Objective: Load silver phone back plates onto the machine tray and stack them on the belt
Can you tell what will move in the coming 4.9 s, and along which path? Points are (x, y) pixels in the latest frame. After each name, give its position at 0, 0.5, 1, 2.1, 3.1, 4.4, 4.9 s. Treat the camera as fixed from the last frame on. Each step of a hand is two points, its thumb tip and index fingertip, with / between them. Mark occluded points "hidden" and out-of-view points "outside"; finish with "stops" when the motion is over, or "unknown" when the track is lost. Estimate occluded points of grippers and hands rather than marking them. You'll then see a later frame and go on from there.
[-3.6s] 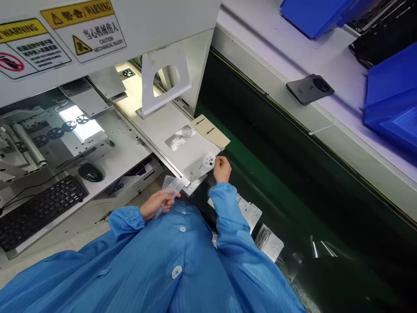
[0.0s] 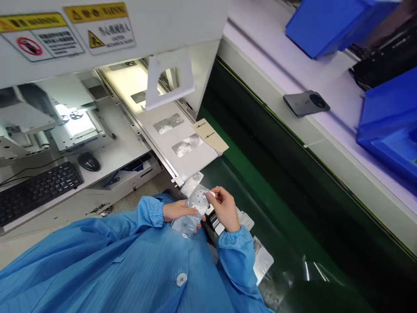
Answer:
silver phone back plate: (197, 204) (197, 159) (196, 156) (196, 153) (177, 130) stops
silver phone back plate: hidden (148, 191) (155, 189) (158, 188) (204, 187) (212, 201) (212, 201)
clear plastic sleeve: (192, 213) (143, 194) (150, 189) (152, 189) (177, 201) hidden hidden
left hand: (200, 212)/(202, 218) (150, 185)/(158, 182) (156, 183)/(166, 181) (160, 183)/(168, 181) (181, 204)/(184, 206) (189, 206)/(182, 203) (188, 208)/(185, 206)
right hand: (207, 193)/(209, 194) (207, 152)/(214, 149) (188, 163)/(190, 156) (186, 159)/(189, 152) (224, 181)/(222, 180) (214, 252)/(213, 257) (214, 190)/(212, 185)

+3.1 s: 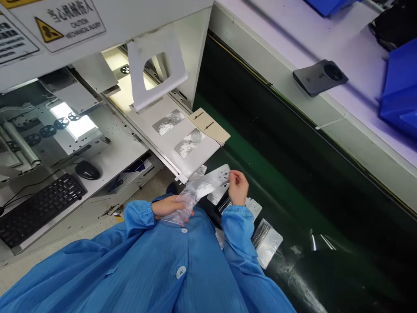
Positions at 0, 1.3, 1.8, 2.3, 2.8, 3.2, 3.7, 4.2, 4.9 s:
silver phone back plate: (210, 182) (219, 193) stops
silver phone back plate: hidden (192, 191) (201, 194) (199, 149) (199, 149) (199, 147) (176, 129) stops
clear plastic sleeve: hidden (197, 194) (203, 198) (161, 194) (161, 190) (168, 193) hidden hidden hidden
left hand: (189, 206)/(193, 206) (197, 202)/(189, 200) (197, 208)/(193, 205) (157, 206)/(157, 204) (158, 199)/(158, 197) (162, 204)/(163, 202) (216, 216)/(218, 213) (235, 243)/(233, 241) (231, 226)/(227, 224)
right hand: (230, 175)/(228, 173) (227, 241)/(226, 246) (221, 187)/(218, 181) (206, 141)/(212, 135) (190, 153)/(193, 146) (189, 152)/(192, 144) unknown

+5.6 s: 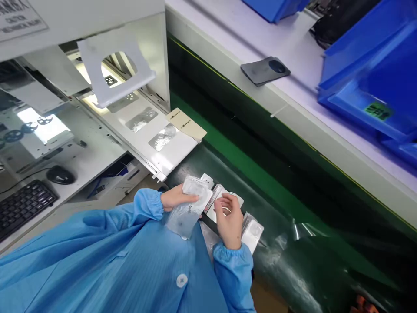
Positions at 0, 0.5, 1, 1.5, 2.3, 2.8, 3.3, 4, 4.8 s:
silver phone back plate: hidden (185, 193) (203, 203) (200, 199) (165, 145) (156, 139) (156, 134) stops
silver phone back plate: hidden hidden hidden hidden (123, 190) (122, 184) (190, 158) (201, 190) (202, 189)
clear plastic sleeve: hidden (186, 196) (203, 206) (198, 204) (118, 194) (115, 188) (143, 196) (174, 200) hidden
bunch of bagged phone back plates: (189, 206) (174, 189) (183, 181) stops
left hand: (200, 198)/(206, 196) (182, 182)/(184, 176) (184, 175)/(181, 170) (199, 214)/(206, 222) (124, 190)/(134, 187) (122, 183)/(133, 182) (148, 197)/(156, 198) (182, 197)/(181, 196) (179, 186)/(169, 182)
right hand: (214, 199)/(220, 196) (198, 184)/(199, 182) (216, 196)/(218, 193) (217, 191)/(218, 199) (162, 152)/(167, 146) (155, 150)/(159, 143) (203, 148)/(204, 152) (212, 181)/(211, 182) (209, 248)/(210, 254)

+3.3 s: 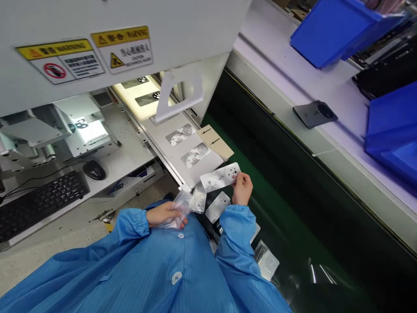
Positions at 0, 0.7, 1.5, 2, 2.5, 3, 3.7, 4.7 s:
silver phone back plate: (220, 177) (218, 208) (222, 209) (222, 209) hidden hidden hidden hidden
silver phone back plate: hidden hidden hidden hidden (223, 234) (228, 230) (222, 224) (189, 148)
clear plastic sleeve: (177, 210) (198, 217) hidden hidden hidden hidden hidden hidden
clear plastic sleeve: hidden hidden hidden hidden (220, 233) (226, 229) (218, 227) (150, 192)
bunch of bagged phone back plates: (198, 198) (198, 198) (199, 197) (201, 217) (207, 218) (199, 196) (195, 198) (195, 198)
left hand: (184, 214)/(188, 214) (206, 215)/(205, 214) (199, 201)/(189, 194) (203, 223)/(206, 216) (218, 224)/(218, 222) (204, 196)/(197, 191) (224, 235)/(226, 241) (156, 193)/(162, 189)
right hand: (239, 173)/(236, 176) (232, 202)/(230, 202) (221, 273)/(220, 281) (228, 229)/(223, 225) (229, 224)/(226, 220) (235, 224)/(232, 219) (237, 216)/(236, 212) (183, 155)/(188, 152)

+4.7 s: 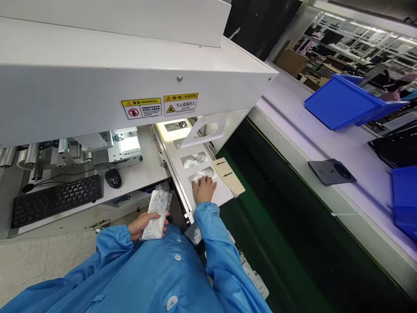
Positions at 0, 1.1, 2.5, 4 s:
silver phone back plate: (202, 177) (195, 158) stops
silver phone back plate: (156, 215) (199, 232) (225, 250) (225, 250)
clear plastic sleeve: (157, 213) (194, 237) hidden hidden
bunch of bagged phone back plates: (194, 233) hidden (200, 228) (196, 229)
left hand: (163, 216)/(168, 212) (195, 249)/(198, 250) (198, 235)/(190, 224) (192, 236)/(192, 229)
right hand: (194, 182)/(200, 180) (218, 219)/(217, 223) unknown

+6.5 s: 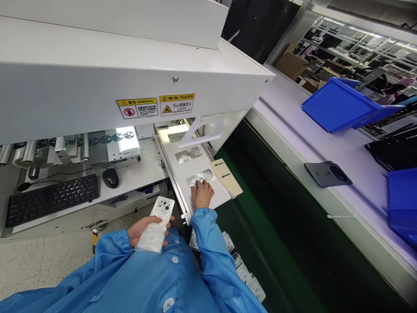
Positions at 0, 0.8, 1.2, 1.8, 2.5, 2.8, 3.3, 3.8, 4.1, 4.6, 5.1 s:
silver phone back plate: (156, 224) (221, 214) (216, 239) (222, 247) (222, 247) (222, 247) (222, 247) (222, 247) hidden hidden hidden
silver phone back plate: hidden hidden hidden (194, 229) (207, 269) (217, 287) (218, 292) (226, 213) (201, 191) (202, 185) (199, 178)
bagged silver phone back plate: hidden hidden hidden hidden hidden hidden hidden (178, 236) (149, 212) (156, 213) (162, 214)
clear plastic sleeve: (155, 227) (161, 233) (158, 230) (178, 235) (189, 258) hidden hidden hidden (164, 206) (169, 209) hidden
left hand: (163, 220)/(173, 216) (172, 232)/(178, 233) (170, 228)/(171, 230) (187, 233)/(186, 236) (212, 258)/(212, 261) (218, 289)/(219, 298) (205, 311)/outside (174, 255)/(177, 251) (150, 227)/(155, 225) (157, 226)/(162, 225) (162, 225)/(167, 223)
right hand: (194, 187)/(197, 181) (236, 210)/(235, 209) (229, 228)/(226, 225) (193, 225)/(205, 214) (223, 257)/(223, 254) (242, 281)/(239, 270) (236, 273)/(234, 275) (247, 208)/(245, 207) (213, 186)/(218, 184) (193, 189)/(198, 182) (192, 183)/(197, 177)

